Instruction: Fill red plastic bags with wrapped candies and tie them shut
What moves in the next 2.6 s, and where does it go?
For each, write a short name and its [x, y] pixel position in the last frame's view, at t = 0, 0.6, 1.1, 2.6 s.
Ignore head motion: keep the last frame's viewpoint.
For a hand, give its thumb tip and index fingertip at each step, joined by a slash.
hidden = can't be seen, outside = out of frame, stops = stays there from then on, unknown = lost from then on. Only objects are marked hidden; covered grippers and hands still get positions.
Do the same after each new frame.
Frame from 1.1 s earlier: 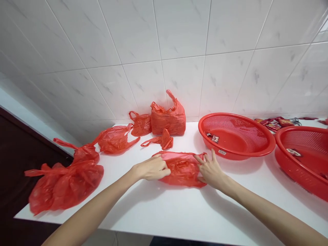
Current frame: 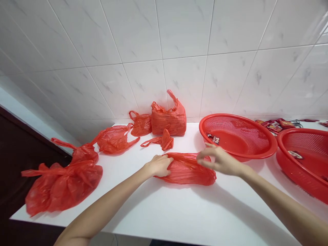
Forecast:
red plastic bag: [186, 169] [191, 169] [190, 168] [187, 162]
bunch of wrapped candies: [214, 139] [212, 139] [214, 137] [177, 168]
left hand: [168, 172]/[169, 168] [175, 169]/[175, 173] [172, 162]/[176, 161] [164, 151]/[168, 146]
right hand: [199, 159]/[199, 163] [216, 147]/[205, 140] [211, 140]/[210, 138] [217, 162]/[212, 160]

